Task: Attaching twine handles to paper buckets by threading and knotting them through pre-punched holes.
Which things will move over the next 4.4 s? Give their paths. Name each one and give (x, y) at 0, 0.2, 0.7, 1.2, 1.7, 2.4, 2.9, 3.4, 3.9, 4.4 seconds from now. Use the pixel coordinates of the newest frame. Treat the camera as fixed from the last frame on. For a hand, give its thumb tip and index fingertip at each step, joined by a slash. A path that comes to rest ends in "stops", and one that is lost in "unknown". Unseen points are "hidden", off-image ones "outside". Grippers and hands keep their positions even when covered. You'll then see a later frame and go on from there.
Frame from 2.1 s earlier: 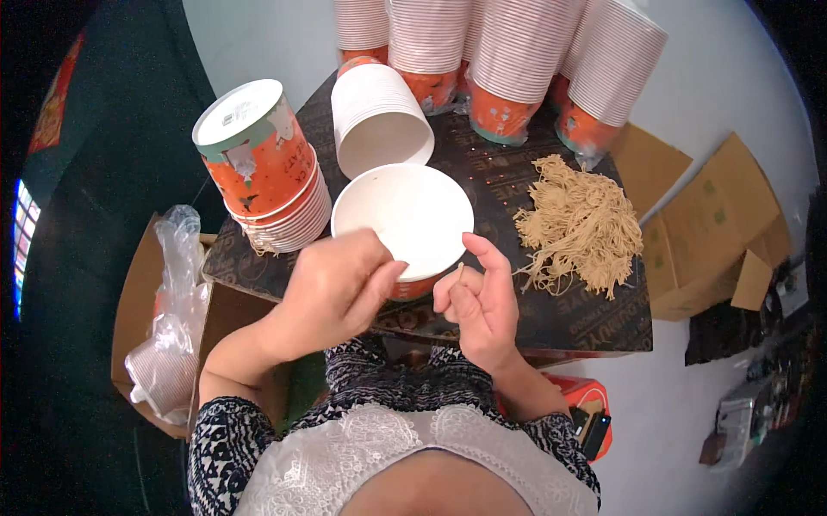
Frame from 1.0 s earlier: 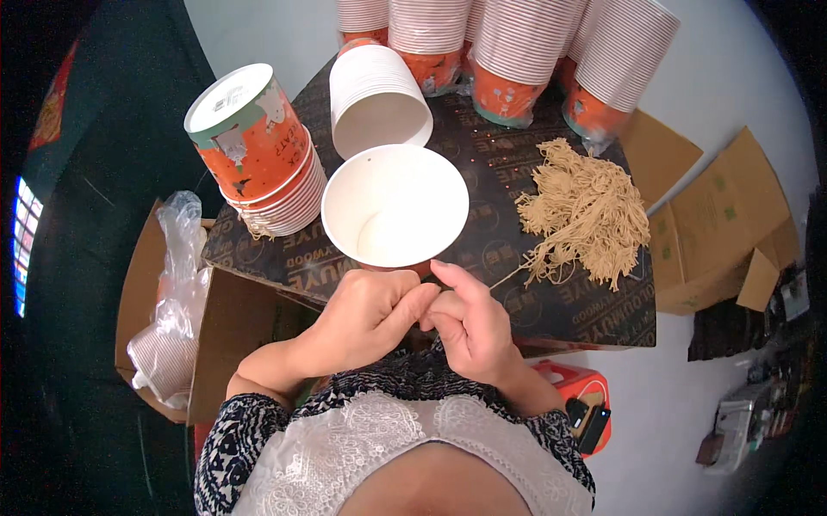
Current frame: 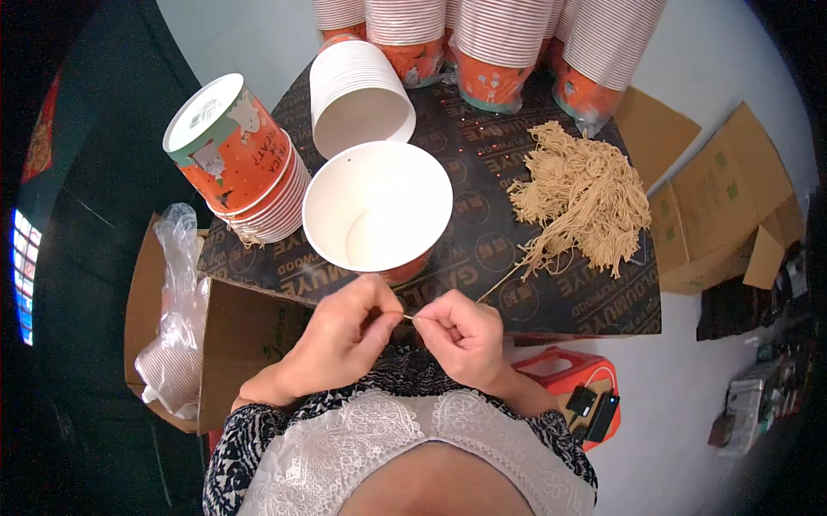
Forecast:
orange paper bucket with white interior: (379, 212) (379, 212) (379, 212) (384, 200) (384, 198) (378, 203) (374, 204) (379, 195) (385, 196) (390, 197)
strand of tan twine: (481, 299) (437, 290) (428, 268) (423, 266) (426, 264) (456, 239) (445, 244) (440, 235) (453, 223) (454, 223)
left hand: (392, 313)/(388, 312) (358, 276)/(356, 279) (387, 235)/(393, 230) (403, 254)/(415, 247) (410, 251)/(410, 249) (405, 238)/(396, 244) (419, 246)/(413, 248) (433, 250)/(428, 250) (426, 256)/(430, 252) (437, 260)/(435, 251)
right hand: (418, 316)/(426, 321) (435, 297)/(445, 302) (426, 275)/(440, 284) (421, 272)/(433, 281) (427, 272)/(437, 274) (468, 237)/(455, 240) (466, 233)/(452, 239) (447, 242)/(443, 229) (452, 253)/(449, 233) (449, 254)/(454, 244)

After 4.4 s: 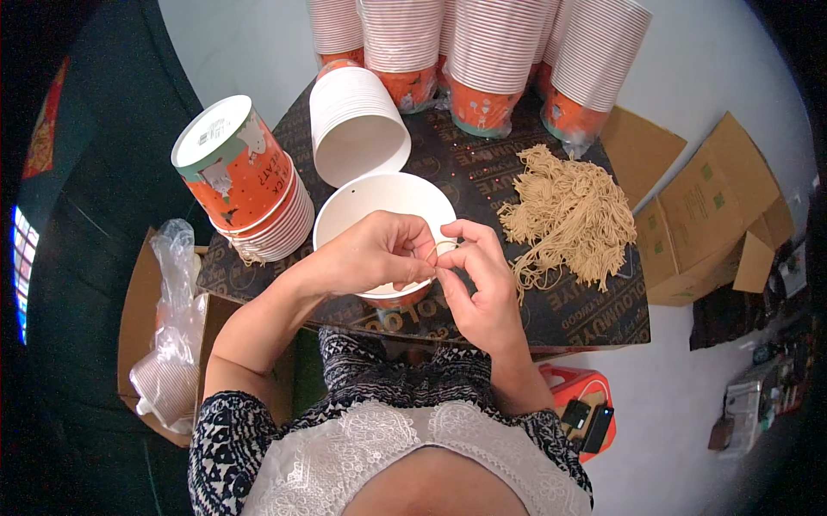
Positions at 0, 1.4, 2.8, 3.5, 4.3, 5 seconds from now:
strand of tan twine: (445, 244) (430, 249) (421, 260) (414, 269) (419, 265) (419, 273)
left hand: (430, 278)/(428, 270) (422, 271)/(416, 258) (402, 253)/(397, 251) (396, 263)/(394, 255) (406, 271)/(408, 263) (404, 277)/(403, 273)
right hand: (441, 272)/(446, 263) (443, 262)/(436, 242) (425, 281)/(429, 276) (426, 275)/(426, 271) (418, 272)/(417, 273) (423, 272)/(432, 271)

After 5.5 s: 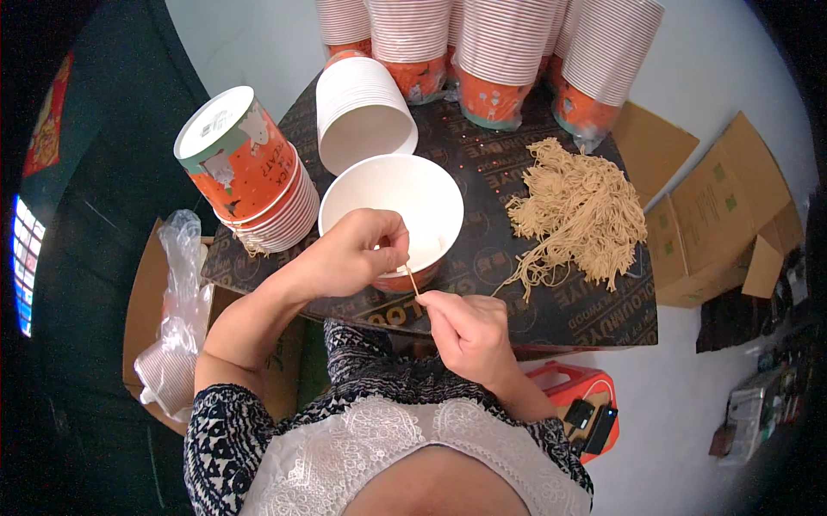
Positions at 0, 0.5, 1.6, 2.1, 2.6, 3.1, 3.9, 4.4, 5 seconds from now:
strand of tan twine: (413, 284) (449, 284) (505, 224) (480, 268) (427, 296) (508, 237) (439, 285) (436, 281) (432, 274)
left hand: (401, 260)/(398, 261) (309, 236)/(340, 227) (457, 310)/(459, 284) (429, 321)/(425, 324) (352, 274)/(356, 279) (362, 257)/(360, 245) (387, 285)/(386, 261) (372, 273)/(373, 259) (415, 270)/(423, 264)
right hand: (433, 305)/(424, 296) (478, 311)/(477, 300) (534, 240)/(514, 257) (479, 287)/(488, 255) (442, 301)/(443, 297) (553, 253)/(554, 244) (447, 301)/(452, 303) (442, 295)/(447, 297) (435, 281)/(441, 283)

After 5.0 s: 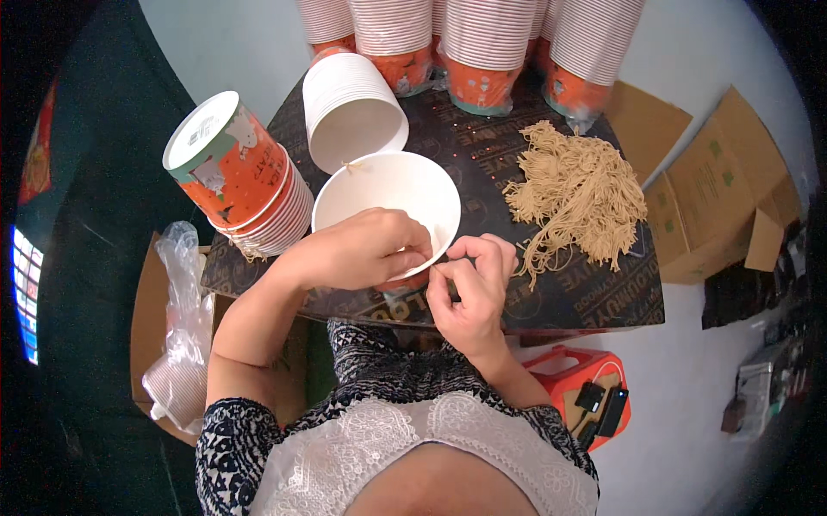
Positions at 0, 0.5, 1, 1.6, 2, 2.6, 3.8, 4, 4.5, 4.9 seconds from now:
strand of tan twine: (433, 266) (465, 217) (446, 223) (438, 225) (435, 217) (430, 211) (450, 217) stops
left hand: (415, 263)/(423, 256) (414, 258)/(413, 259) (418, 251)/(408, 253) (425, 250)/(415, 258) (431, 257)/(427, 254) (427, 251)/(423, 252) (442, 264)/(435, 264) (441, 267)/(434, 267) (431, 278)/(432, 270) (422, 268)/(417, 258)
right hand: (436, 273)/(442, 274) (472, 200)/(475, 195) (442, 205)/(427, 206) (440, 221)/(425, 213) (439, 220)/(423, 205) (458, 247)/(456, 234) (447, 266)/(452, 261) (450, 271)/(452, 265) (455, 262)/(456, 255) (447, 259)/(443, 250)

